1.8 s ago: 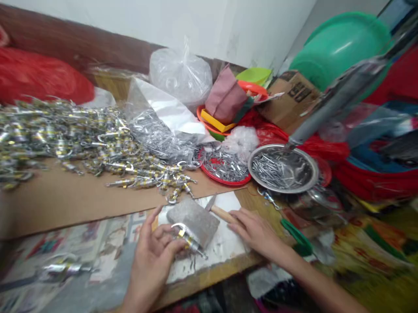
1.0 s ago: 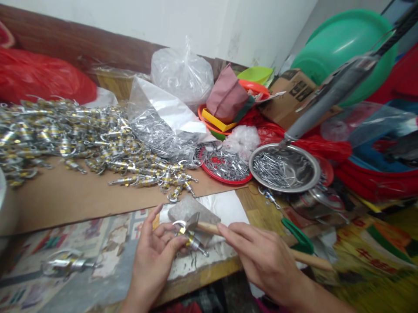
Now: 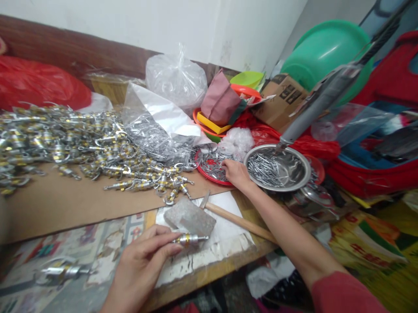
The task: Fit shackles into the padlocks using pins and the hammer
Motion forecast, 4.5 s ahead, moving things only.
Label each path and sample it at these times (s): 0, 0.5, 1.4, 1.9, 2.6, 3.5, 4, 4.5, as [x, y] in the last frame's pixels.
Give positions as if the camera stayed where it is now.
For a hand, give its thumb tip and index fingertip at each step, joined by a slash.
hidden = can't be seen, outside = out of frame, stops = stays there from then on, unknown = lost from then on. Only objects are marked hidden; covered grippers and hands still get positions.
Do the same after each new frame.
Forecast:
wooden-handled hammer: [236, 220] [236, 220] [236, 220] [236, 220] [236, 220] [236, 220] [242, 225] [234, 238]
silver and brass padlock: [188, 239] [185, 238] [179, 248] [177, 247] [184, 240] [178, 234] [184, 238] [184, 241]
left hand: [178, 241]/[185, 238] [182, 242]/[183, 219] [176, 241]/[180, 252] [177, 245]/[175, 227] [178, 231]/[160, 206] [178, 232]/[158, 207] stops
right hand: [225, 167]/[221, 166] [196, 232]/[183, 227] [202, 250]/[180, 252] [186, 261]/[177, 257] [215, 168]/[215, 166] [195, 246]/[179, 234] [223, 218]/[219, 206] [228, 235]/[204, 219]

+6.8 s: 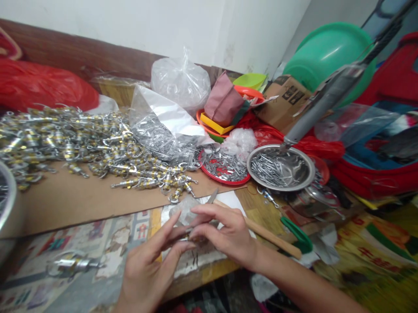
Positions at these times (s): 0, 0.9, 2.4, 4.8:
silver and brass padlock: [187, 237] [188, 241] [188, 232] [102, 243]
left hand: [183, 240]/[179, 212] [183, 238]/[184, 240] [191, 233]/[177, 207] [155, 206]/[156, 204]
right hand: [195, 228]/[190, 214] [208, 249]/[191, 245] [195, 223]/[191, 228] [229, 177]/[227, 172]

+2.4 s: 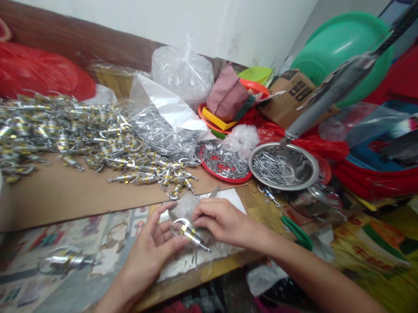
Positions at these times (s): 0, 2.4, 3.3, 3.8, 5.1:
silver and brass padlock: [189, 232] [99, 243] stops
silver and brass padlock: hidden hidden [182, 217] [184, 216] [193, 227]
left hand: [191, 233]/[176, 205] [154, 203]/[155, 200] [172, 214]/[167, 216] [188, 221]/[182, 222] [190, 224]/[192, 220]
right hand: [196, 222]/[191, 226] [230, 174]/[228, 170] [206, 198]/[200, 199] [192, 212]/[187, 216] [207, 231]/[195, 230]

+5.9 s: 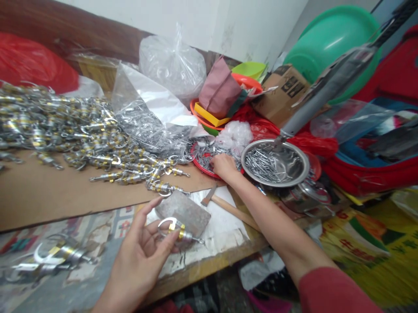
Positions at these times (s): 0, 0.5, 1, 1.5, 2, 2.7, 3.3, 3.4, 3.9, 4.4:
wooden-handled hammer: [238, 214] [238, 214] [238, 214] [238, 214] [238, 214] [236, 209] [231, 234] [236, 215] [247, 221] [247, 221]
left hand: [182, 226]/[163, 198] [177, 230]/[156, 204] [173, 230]/[153, 206] [175, 230]/[153, 205] [175, 229]/[155, 204] [174, 230]/[155, 205] [175, 230]/[154, 203] [173, 229]/[159, 204] [171, 227]/[174, 219] [173, 233]/[178, 230]
right hand: [214, 165]/[211, 165] [197, 195]/[195, 194] [170, 222]/[164, 222] [178, 228]/[173, 231] [175, 225]/[170, 224] [230, 211]/[227, 203] [226, 232]/[207, 216] [232, 216]/[223, 199] [216, 164]/[217, 163] [214, 161]/[215, 157]

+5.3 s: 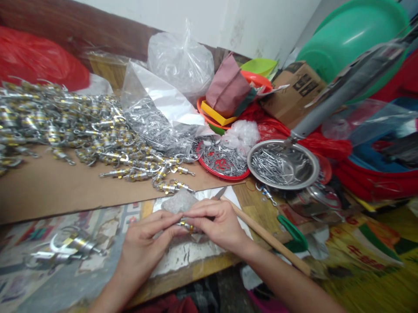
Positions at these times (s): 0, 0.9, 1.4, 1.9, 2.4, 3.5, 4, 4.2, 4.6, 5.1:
wooden-handled hammer: [260, 230] [260, 230] [260, 230] [260, 230] [260, 230] [260, 230] [260, 230] [252, 222] [258, 226] [247, 247]
silver and brass padlock: [186, 225] [187, 233] [189, 235] [186, 238] [187, 237] [182, 233] [184, 234] [186, 236] stops
left hand: [181, 225]/[190, 221] [183, 229]/[187, 228] [185, 230]/[172, 202] [187, 234]/[166, 199] [185, 231]/[168, 200] [184, 231]/[170, 202] [185, 230]/[169, 202] [185, 231]/[168, 203] stops
right hand: [187, 220]/[180, 215] [200, 240]/[186, 237] [223, 173]/[216, 170] [220, 167]/[219, 163] [217, 167]/[213, 167] [194, 236]/[191, 239] [209, 242]/[190, 227] [235, 215]/[231, 199] [249, 230]/[237, 208] [239, 246]/[218, 225]

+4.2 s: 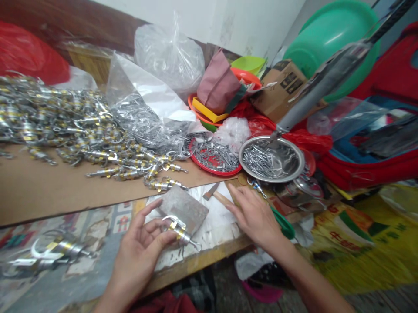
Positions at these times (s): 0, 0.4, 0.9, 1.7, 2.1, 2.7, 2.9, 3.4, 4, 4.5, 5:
wooden-handled hammer: [243, 215] [248, 216] [238, 237] [241, 214] stops
silver and brass padlock: [180, 232] [179, 232] [178, 233] [183, 228] [184, 229] [180, 224] [181, 223] [183, 227] [178, 231] stops
left hand: [178, 227]/[161, 201] [178, 226]/[160, 200] [177, 227]/[158, 200] [176, 231]/[177, 228] [175, 232]/[180, 229] [178, 228]/[178, 210] [178, 229]/[187, 219] [180, 230]/[183, 233] [180, 230]/[163, 201] stops
right hand: [228, 210]/[223, 194] [240, 222]/[228, 201] [231, 238]/[210, 219] [211, 162]/[211, 158] [217, 159]/[218, 159] [188, 214]/[188, 219] [185, 223]/[187, 229] [199, 244]/[184, 240] [208, 182]/[200, 179] [213, 164]/[214, 163] [190, 208]/[182, 212]

